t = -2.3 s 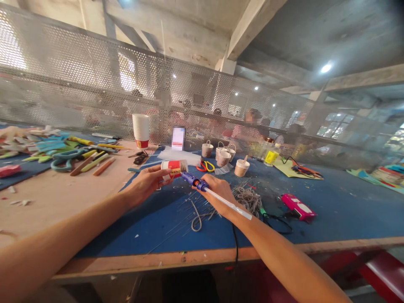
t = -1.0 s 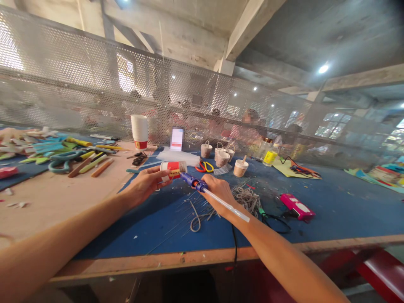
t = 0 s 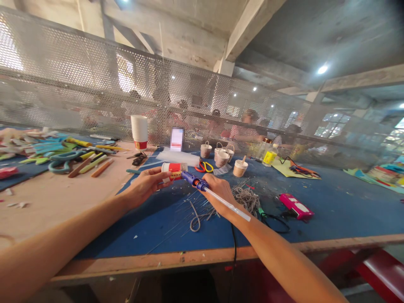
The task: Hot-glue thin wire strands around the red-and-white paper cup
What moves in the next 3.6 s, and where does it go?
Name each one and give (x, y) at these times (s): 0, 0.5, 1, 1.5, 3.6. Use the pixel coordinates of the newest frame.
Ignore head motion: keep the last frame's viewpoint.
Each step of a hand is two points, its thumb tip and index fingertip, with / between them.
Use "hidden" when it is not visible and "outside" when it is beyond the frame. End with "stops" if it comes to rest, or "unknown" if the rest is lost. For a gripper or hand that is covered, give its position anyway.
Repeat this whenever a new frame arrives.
blue hot glue gun: (196, 182) (197, 181) (198, 180) (199, 179) (213, 175)
right hand: (198, 185)/(202, 185) (198, 184)/(203, 185) (198, 183)/(205, 184) (198, 183)/(205, 183) (205, 178)/(208, 181)

